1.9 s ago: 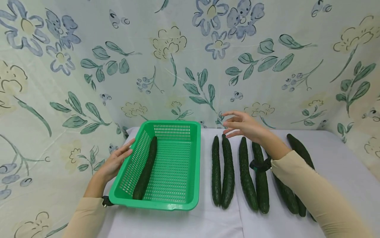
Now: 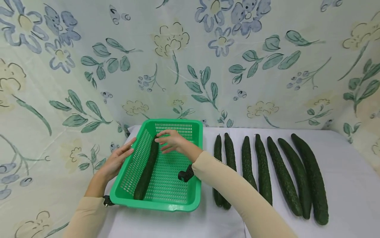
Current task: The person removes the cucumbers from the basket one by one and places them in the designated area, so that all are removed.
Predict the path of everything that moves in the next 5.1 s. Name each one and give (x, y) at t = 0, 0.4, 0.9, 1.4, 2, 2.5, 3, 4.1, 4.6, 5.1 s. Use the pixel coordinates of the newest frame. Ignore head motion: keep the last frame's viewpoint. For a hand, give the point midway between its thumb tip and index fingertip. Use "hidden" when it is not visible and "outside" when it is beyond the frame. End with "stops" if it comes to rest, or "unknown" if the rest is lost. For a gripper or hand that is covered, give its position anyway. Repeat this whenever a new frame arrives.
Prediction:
dark green cucumber: (148, 169) (148, 169) (148, 169) (148, 169) (148, 169) (148, 169) (148, 168) (149, 166) (147, 164) (151, 154)
right hand: (159, 138) (152, 148) (149, 154) (149, 157) (150, 156) (150, 154) (151, 153) (150, 149) (148, 147) (153, 137)

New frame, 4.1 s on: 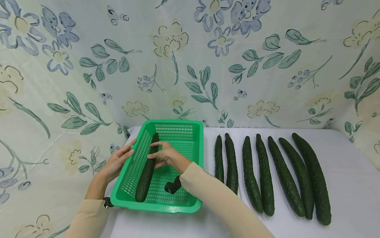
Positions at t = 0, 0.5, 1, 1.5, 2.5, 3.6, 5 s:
dark green cucumber: (149, 168) (147, 165) (151, 156) (156, 150) (192, 141) (225, 149) (281, 159)
right hand: (150, 151) (148, 148) (153, 138) (159, 133) (197, 122) (228, 132) (282, 143)

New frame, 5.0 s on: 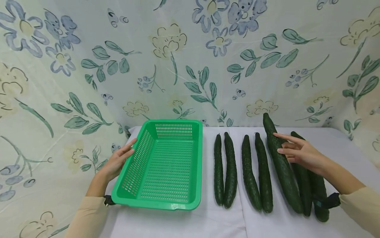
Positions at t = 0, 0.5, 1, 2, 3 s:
dark green cucumber: (279, 157) (302, 166) (322, 172) (336, 180) (333, 179)
right hand: (280, 141) (302, 146) (321, 150) (335, 157) (330, 158)

